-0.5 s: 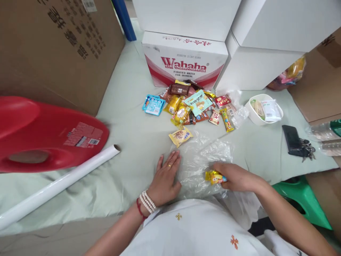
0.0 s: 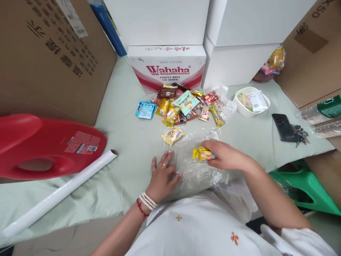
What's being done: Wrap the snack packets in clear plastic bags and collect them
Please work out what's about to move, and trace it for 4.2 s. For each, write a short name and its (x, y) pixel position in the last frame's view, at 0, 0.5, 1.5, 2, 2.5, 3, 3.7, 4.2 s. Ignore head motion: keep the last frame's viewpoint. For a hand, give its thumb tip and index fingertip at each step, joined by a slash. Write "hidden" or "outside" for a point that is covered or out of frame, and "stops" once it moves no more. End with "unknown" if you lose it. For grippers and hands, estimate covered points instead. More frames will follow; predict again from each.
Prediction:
long yellow snack packet: (204, 154) (187, 151) (195, 151) (195, 151) (195, 151) (195, 151) (188, 151) (197, 145)
clear plastic bag: (198, 164) (198, 164) (197, 158) (195, 148) (199, 146) (198, 146) (186, 152) (202, 145)
left hand: (179, 173)/(174, 178) (172, 179)/(173, 180) (170, 165)/(176, 159) (169, 167)/(175, 153) (170, 147)/(169, 147) (176, 152)/(187, 147) (171, 151)/(175, 149) (193, 150)/(196, 148)
right hand: (210, 160)/(203, 154) (185, 159)/(184, 145) (215, 170)/(212, 174) (208, 139)/(212, 143) (211, 132)/(211, 133) (190, 129)/(191, 131) (197, 155)/(188, 157) (201, 154)/(196, 150)

